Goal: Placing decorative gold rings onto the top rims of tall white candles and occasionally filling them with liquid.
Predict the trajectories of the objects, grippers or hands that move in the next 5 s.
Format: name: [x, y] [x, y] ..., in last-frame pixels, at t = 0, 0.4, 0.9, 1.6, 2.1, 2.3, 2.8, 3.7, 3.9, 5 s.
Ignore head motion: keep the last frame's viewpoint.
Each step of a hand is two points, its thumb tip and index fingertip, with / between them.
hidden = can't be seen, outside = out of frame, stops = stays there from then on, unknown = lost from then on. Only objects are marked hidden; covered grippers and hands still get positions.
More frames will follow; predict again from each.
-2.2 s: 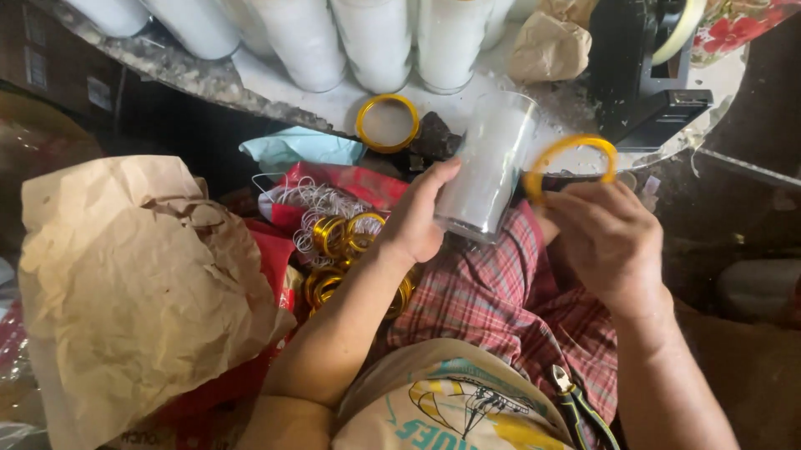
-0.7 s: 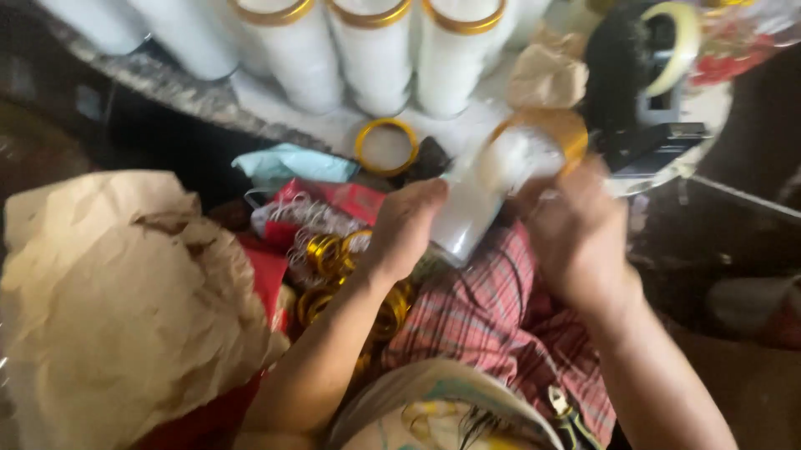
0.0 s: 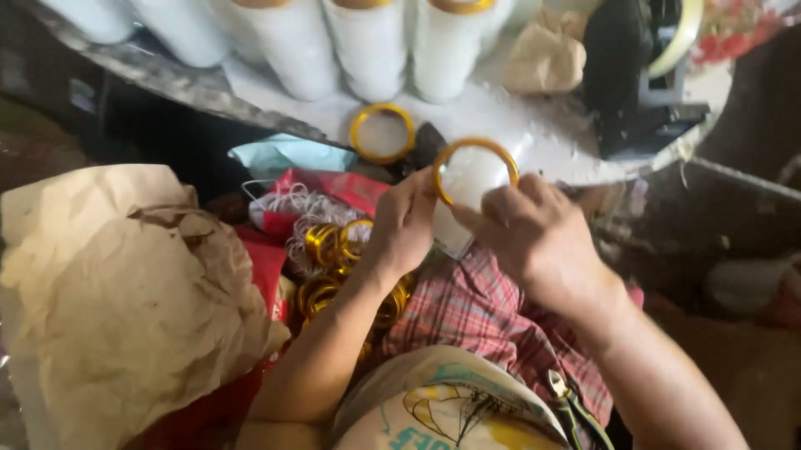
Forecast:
tall white candle in glass jar: [468, 202] [479, 197] [460, 198] [458, 189] [455, 195] [456, 187] [479, 127] [459, 144] [459, 150] [463, 170]
gold ring: [476, 176] [579, 104] [506, 159] [529, 134] [509, 130] [585, 94] [590, 149] [572, 113] [550, 119] [516, 149]
left hand: [436, 178]/[455, 170] [438, 186]/[452, 195] [424, 180]/[439, 198] [408, 186]/[420, 207] [412, 172]/[439, 180] [421, 184]/[450, 176] [513, 177]/[467, 109] [474, 199]/[400, 150] [469, 196]/[400, 150] [480, 215]/[409, 158]
right hand: [486, 223]/[468, 215] [569, 151]/[549, 147] [500, 206]/[487, 206] [522, 173]/[518, 179] [516, 169]/[515, 163] [560, 133]/[553, 128] [561, 179]/[565, 165] [546, 154]/[540, 142] [539, 158]/[524, 150] [506, 193]/[484, 184]

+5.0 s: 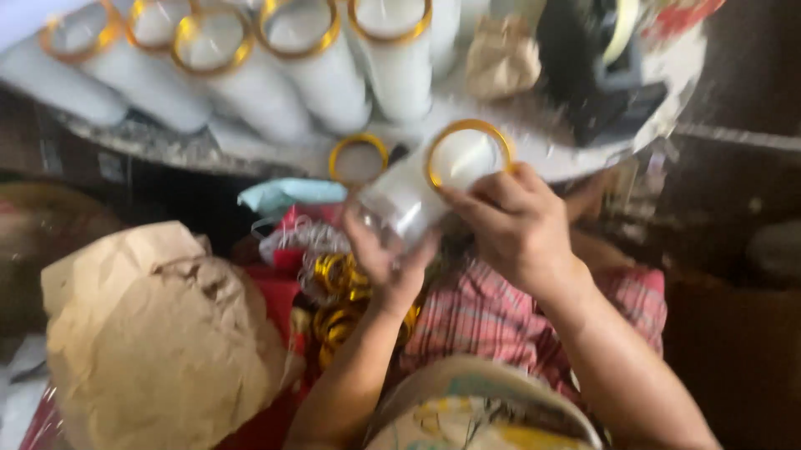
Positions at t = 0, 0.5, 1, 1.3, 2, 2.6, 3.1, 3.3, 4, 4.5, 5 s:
tall white candle in glass jar: [419, 190] [407, 182] [422, 182] [419, 182] [459, 227] [443, 228] [452, 232] [443, 231] [430, 224] [425, 229] [462, 219]
gold ring: [469, 159] [501, 114] [538, 107] [523, 115] [543, 138] [497, 143] [464, 182] [480, 171] [465, 190] [515, 113] [559, 81]
left hand: [445, 229]/[366, 189] [346, 202]/[350, 176] [357, 201]/[365, 175] [355, 204]/[362, 179] [412, 199]/[445, 179] [411, 178]/[448, 195] [427, 179]/[457, 193] [413, 181]/[452, 185] [394, 181]/[458, 192] [379, 178]/[472, 201] [463, 213]/[454, 161]
right hand: [469, 203]/[446, 198] [499, 163]/[477, 153] [504, 157]/[490, 136] [497, 166]/[483, 150] [534, 174]/[530, 161] [488, 194]/[522, 210] [485, 217]/[487, 231] [498, 203]/[497, 220] [479, 232]/[468, 231] [494, 151]/[486, 139] [564, 121]/[560, 114]

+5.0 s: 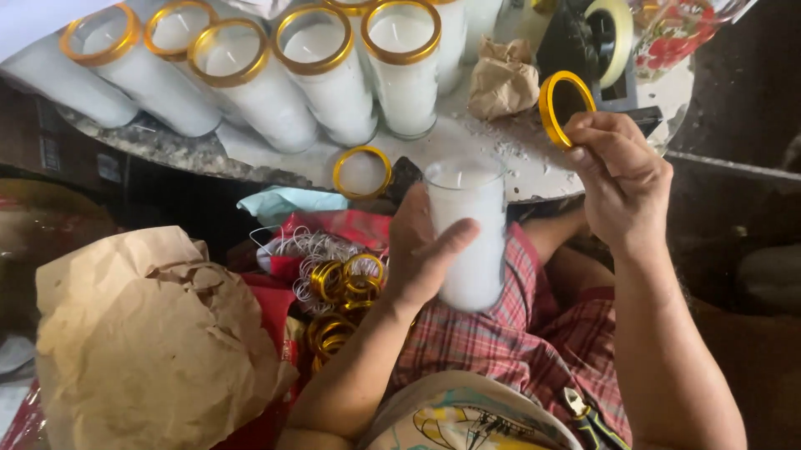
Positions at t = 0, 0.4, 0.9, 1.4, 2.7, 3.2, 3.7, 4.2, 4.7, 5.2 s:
tall white candle in glass jar: [468, 235] [488, 133] [486, 133] [486, 145] [485, 124] [487, 118] stops
gold ring: [567, 110] [557, 79] [493, 98] [494, 106] [492, 84] stops
left hand: [469, 229]/[462, 178] [510, 167]/[473, 90] [504, 155]/[464, 56] [492, 159]/[487, 65] [502, 128]/[461, 46] [503, 116]/[474, 37] [482, 145]/[415, 50] [629, 165]/[640, 168] [631, 136]/[636, 150] [585, 176]/[600, 179]
right hand: [569, 147]/[566, 141] [574, 117]/[564, 113] [496, 133]/[491, 116] [506, 149]/[504, 124] [519, 105]/[529, 70] [525, 103]/[538, 63] [631, 93]/[654, 63] [704, 134]/[782, 102] [713, 430]/[751, 438] [672, 319]/[692, 315]

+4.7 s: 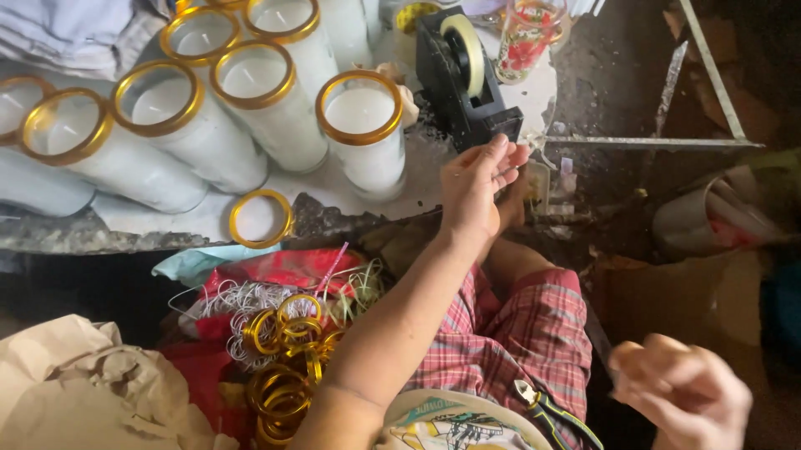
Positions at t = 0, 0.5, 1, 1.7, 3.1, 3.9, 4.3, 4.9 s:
tall white candle in glass jar: [367, 138] [367, 138] [367, 138] [366, 150] [367, 166] [350, 156] [365, 155] [358, 170]
gold ring: [359, 108] [359, 108] [359, 108] [361, 122] [362, 138] [347, 126] [362, 129] [355, 141]
left hand: [504, 137]/[513, 148] [457, 186]/[473, 186] [290, 161]/[289, 140] [403, 133]/[288, 92] [404, 187]/[314, 103] [383, 209]/[288, 137] [386, 176]/[315, 114] [387, 216]/[354, 117]
right hand: [625, 392]/[655, 392] [586, 292]/[600, 286] [582, 169]/[590, 159] [553, 169]/[566, 151] [416, 167]/[396, 124] [359, 176]/[353, 154] [397, 230]/[393, 237] [382, 163]/[383, 97]

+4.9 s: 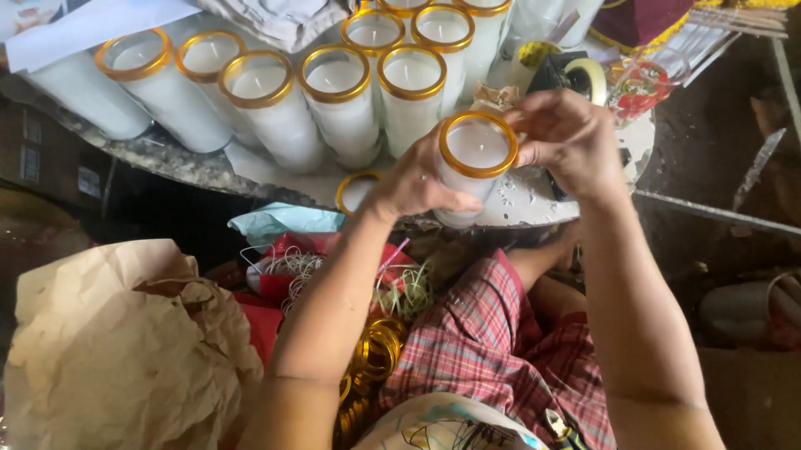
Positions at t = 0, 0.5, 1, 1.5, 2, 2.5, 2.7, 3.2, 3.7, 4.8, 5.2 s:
tall white candle in glass jar: [471, 171] [484, 164] [488, 163] [497, 158] [499, 157] [505, 157] [506, 158] [511, 159] [509, 162] [516, 161] [519, 159]
gold ring: [478, 145] [489, 140] [493, 139] [505, 140] [508, 141] [513, 141] [514, 142] [516, 143] [516, 145] [517, 145] [524, 144]
left hand: [503, 215]/[502, 122] [512, 180]/[462, 101] [513, 180]/[468, 97] [521, 187]/[481, 112] [518, 187]/[481, 116] [516, 185]/[485, 117] [513, 186]/[487, 119] [512, 193]/[490, 123] [514, 188]/[485, 127] [512, 196]/[490, 133] [512, 194]/[490, 122]
right hand: [506, 168]/[522, 112] [506, 164]/[523, 109] [494, 161]/[518, 109] [491, 141]/[514, 124] [494, 143]/[519, 128] [500, 147]/[523, 128] [501, 147]/[525, 126] [499, 145]/[527, 123] [502, 146]/[518, 123] [500, 143]/[524, 122] [503, 140]/[524, 117]

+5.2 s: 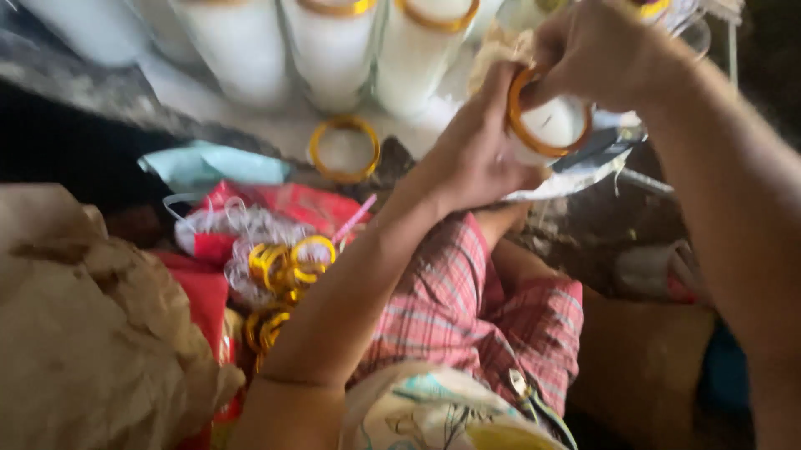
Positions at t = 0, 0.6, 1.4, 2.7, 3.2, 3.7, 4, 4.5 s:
tall white candle in glass jar: [543, 130] [520, 118] [503, 118] [503, 118] [503, 118] [503, 118] [503, 118] [512, 119]
gold ring: [551, 111] [540, 94] [529, 86] stops
strip of clear tape: hidden hidden hidden hidden [609, 185] [641, 260] [630, 231] hidden
left hand: [537, 172]/[527, 81] [562, 155]/[539, 54] [672, 254]/[618, 266] [622, 190]/[619, 202] [612, 205]/[607, 183] [453, 105]/[462, 94] [478, 75]/[482, 81] [572, 156]/[486, 71]
right hand: [518, 103]/[548, 77] [576, 124]/[584, 75] [630, 103]/[650, 80] [624, 157]/[624, 130] [606, 197]/[622, 154] [683, 282]/[732, 250] [666, 243]/[678, 231] [574, 303]/[597, 284]

